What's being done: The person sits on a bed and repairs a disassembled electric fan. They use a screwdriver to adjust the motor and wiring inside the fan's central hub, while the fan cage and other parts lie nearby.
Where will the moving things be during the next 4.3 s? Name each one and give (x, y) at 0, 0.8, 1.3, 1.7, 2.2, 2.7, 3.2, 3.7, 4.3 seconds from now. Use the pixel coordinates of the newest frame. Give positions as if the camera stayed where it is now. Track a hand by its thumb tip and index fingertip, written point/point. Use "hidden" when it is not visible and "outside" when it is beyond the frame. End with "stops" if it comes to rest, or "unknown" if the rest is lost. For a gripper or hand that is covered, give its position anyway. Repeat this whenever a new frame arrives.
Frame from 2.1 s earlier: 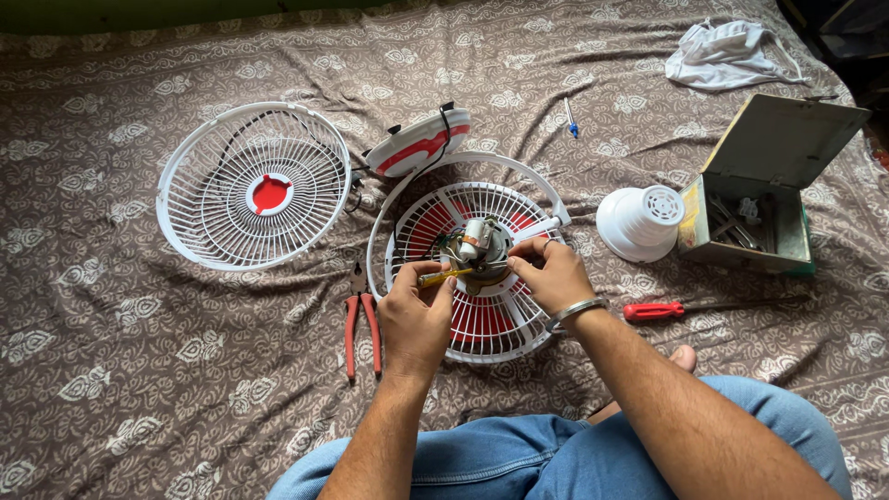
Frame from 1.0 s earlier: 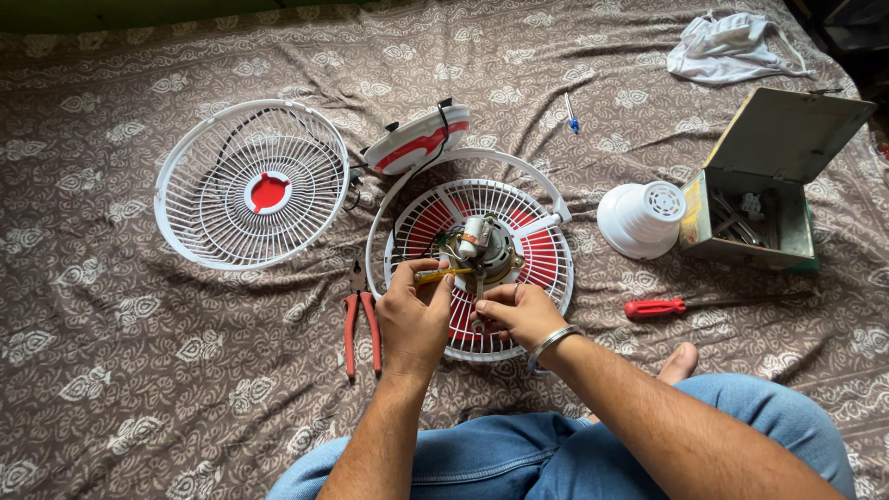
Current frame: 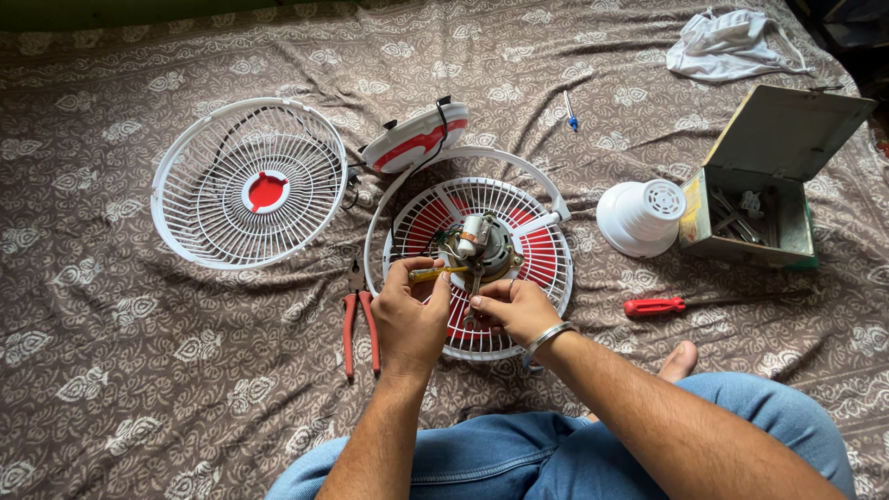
small silver wrench: (475, 289) (504, 259) (519, 244) (522, 252) (489, 290) (478, 289) (490, 280) (511, 257) (498, 287)
right hand: (475, 298)/(471, 299) (516, 260)/(513, 256) (536, 245)/(536, 240) (532, 248)/(528, 248) (492, 291)/(490, 294) (480, 297)/(478, 295) (496, 280)/(489, 284) (523, 257)/(520, 259) (504, 288)/(497, 290)

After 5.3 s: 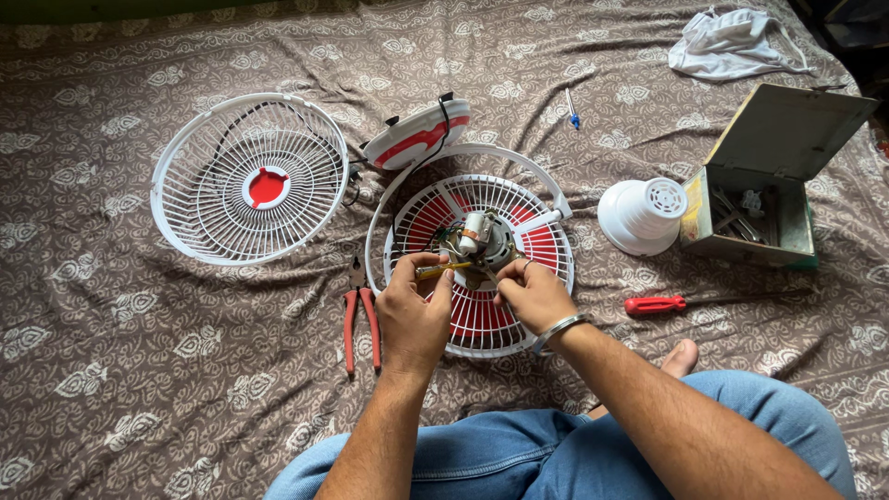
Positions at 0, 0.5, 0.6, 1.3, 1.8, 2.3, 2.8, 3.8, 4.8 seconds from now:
small silver wrench: (492, 278) (498, 262) (498, 262) (487, 287) (483, 286) (489, 277) (501, 262) (490, 285) (498, 266)
right hand: (503, 283)/(498, 282) (510, 261)/(508, 260) (512, 261)/(510, 260) (494, 293)/(492, 292) (488, 291)/(489, 291) (499, 281)/(494, 281) (512, 258)/(513, 256) (495, 294)/(490, 294) (510, 266)/(506, 264)

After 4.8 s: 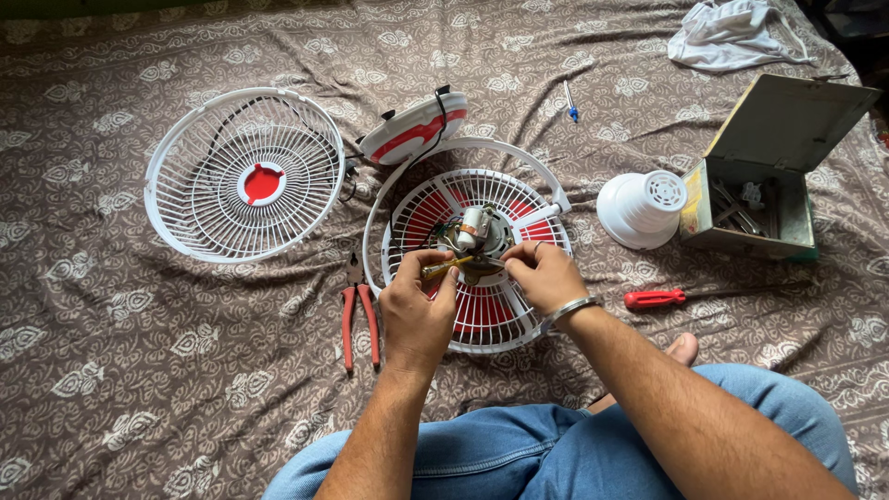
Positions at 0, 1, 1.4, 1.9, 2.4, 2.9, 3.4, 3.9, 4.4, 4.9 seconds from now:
small silver wrench: (497, 262) (493, 278) (487, 281) (477, 282) (480, 281) (498, 268) (518, 245) (501, 271) (485, 281) (484, 280)
right hand: (510, 263)/(505, 260) (497, 295)/(493, 288) (491, 293)/(486, 289) (478, 294)/(475, 292) (482, 291)/(480, 290) (508, 269)/(503, 270) (528, 248)/(523, 246) (504, 277)/(499, 278) (487, 294)/(481, 294) (489, 290)/(485, 292)

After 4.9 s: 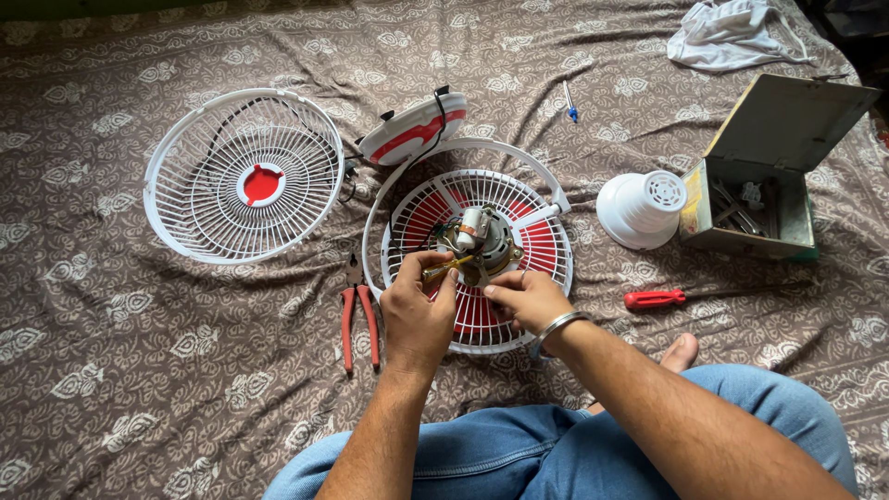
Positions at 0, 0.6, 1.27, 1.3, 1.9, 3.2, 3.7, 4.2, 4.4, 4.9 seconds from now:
small silver wrench: (483, 279) (500, 250) (503, 264) (502, 264) (481, 281) (515, 227) (504, 261) (489, 287) (487, 287) (493, 271)
right hand: (488, 289)/(484, 291) (514, 248)/(514, 243) (507, 271)/(496, 276) (503, 272)/(493, 280) (484, 292)/(474, 300) (533, 232)/(530, 225) (518, 266)/(523, 266) (494, 300)/(492, 294) (490, 300)/(489, 295) (504, 278)/(497, 279)

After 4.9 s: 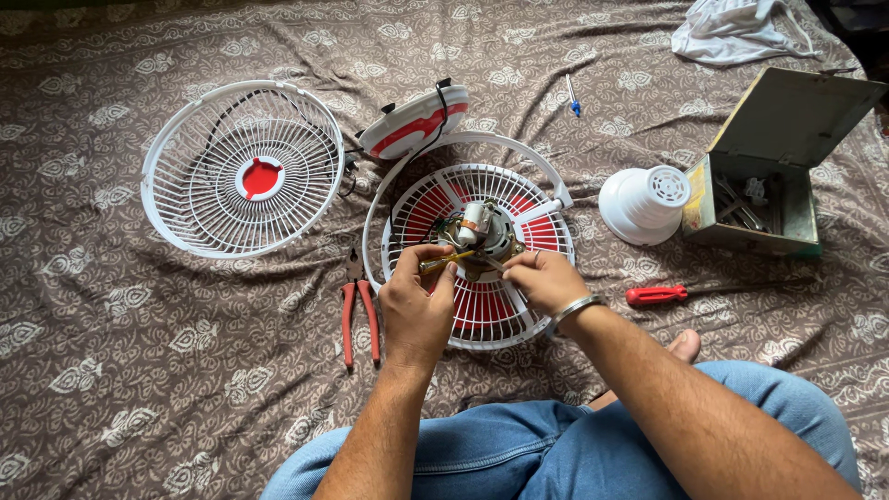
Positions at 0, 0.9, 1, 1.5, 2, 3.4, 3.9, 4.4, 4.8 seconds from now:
small silver wrench: (497, 265) (528, 222) (533, 233) (513, 242) (508, 252) (492, 274) (504, 255) (506, 244) (510, 248)
right hand: (508, 273)/(502, 274) (543, 226)/(543, 221) (548, 231)/(549, 228) (531, 248)/(535, 248) (527, 255)/(531, 254) (498, 292)/(504, 285) (516, 260)/(520, 252) (519, 244)/(517, 231) (536, 250)/(528, 242)

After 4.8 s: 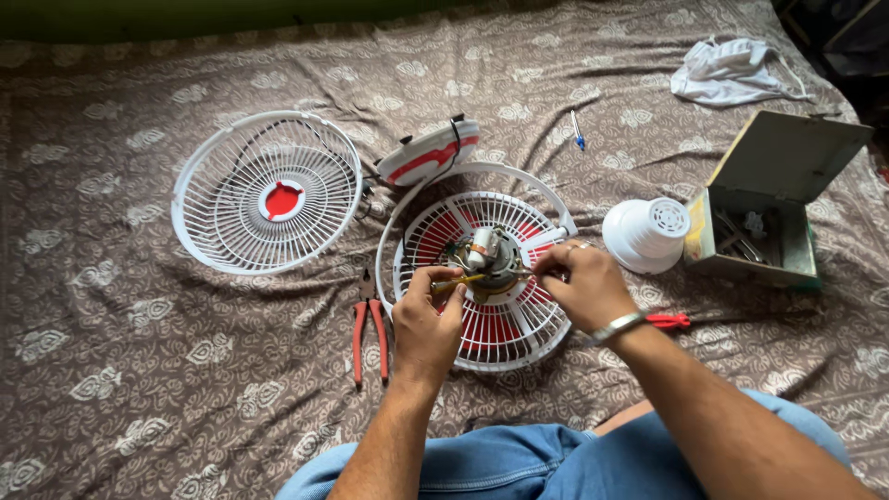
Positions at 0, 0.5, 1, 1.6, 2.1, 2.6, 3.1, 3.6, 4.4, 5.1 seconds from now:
small silver wrench: (518, 272) (527, 265) (503, 293) (493, 291) (504, 282) (515, 273) (502, 294) (497, 293) (513, 268) (511, 281)
right hand: (544, 275)/(536, 267) (546, 270)/(536, 259) (511, 312)/(507, 304) (503, 308)/(495, 304) (518, 283)/(512, 278) (532, 274)/(527, 273) (515, 298)/(508, 292) (504, 303)/(499, 293) (528, 268)/(523, 262) (526, 283)/(520, 278)

